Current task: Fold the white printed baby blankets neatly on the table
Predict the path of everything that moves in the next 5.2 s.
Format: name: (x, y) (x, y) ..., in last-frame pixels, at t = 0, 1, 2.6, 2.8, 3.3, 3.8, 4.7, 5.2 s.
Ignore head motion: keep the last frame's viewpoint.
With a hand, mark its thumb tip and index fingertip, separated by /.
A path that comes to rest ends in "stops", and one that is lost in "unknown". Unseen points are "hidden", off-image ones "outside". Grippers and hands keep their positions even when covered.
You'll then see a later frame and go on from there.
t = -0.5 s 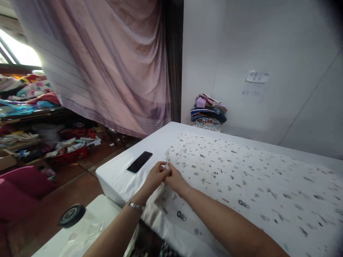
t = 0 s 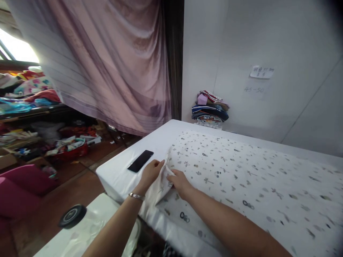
white printed baby blanket: (238, 180) (231, 173) (285, 198) (286, 200) (307, 198) (307, 198) (325, 213) (308, 204)
left hand: (164, 161)/(161, 167) (162, 189)/(166, 185) outside outside outside outside outside outside
right hand: (167, 178)/(163, 175) (164, 160)/(166, 162) outside/(339, 190) outside outside outside unknown

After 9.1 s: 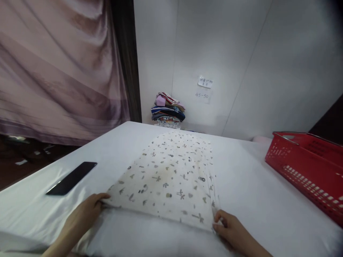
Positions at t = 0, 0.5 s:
left hand: (100, 201)/(109, 197) (169, 196)/(170, 197)
right hand: (213, 225)/(217, 224) (219, 214)/(216, 218)

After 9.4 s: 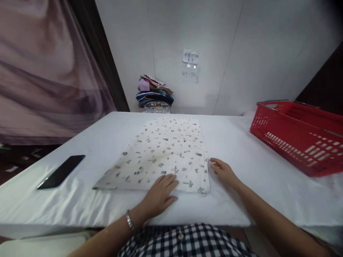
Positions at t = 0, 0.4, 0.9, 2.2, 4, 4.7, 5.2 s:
white printed baby blanket: (165, 152) (165, 152) (164, 153) (167, 155) (182, 163) (183, 155) (182, 156)
left hand: (174, 198)/(179, 183) (158, 187)/(166, 178) (109, 183)/(117, 171) (95, 183)/(102, 176) (139, 157)/(138, 163) (146, 123)/(149, 129) unknown
right hand: (213, 166)/(210, 160) (209, 194)/(207, 179) (208, 193)/(204, 184) (207, 195)/(202, 187) (218, 179)/(211, 171) (198, 173)/(194, 159) unknown

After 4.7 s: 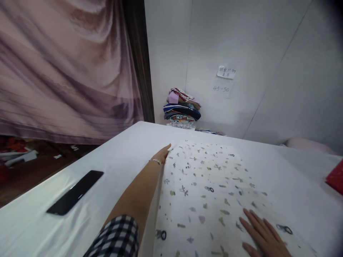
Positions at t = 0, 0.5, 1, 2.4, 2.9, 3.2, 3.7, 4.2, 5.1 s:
white printed baby blanket: (214, 196) (212, 195) (210, 195) (208, 195) (208, 195) (208, 195) (208, 195) (219, 200) (223, 204)

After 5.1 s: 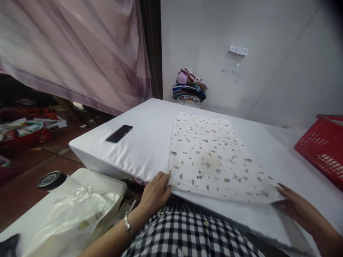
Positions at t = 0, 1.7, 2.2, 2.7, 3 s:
white printed baby blanket: (212, 153) (203, 158) (202, 153) (204, 142) (201, 146)
left hand: (167, 187)/(171, 177) (149, 167)/(152, 161) (153, 140)/(154, 142) (176, 109)/(176, 113) (176, 112)/(176, 117)

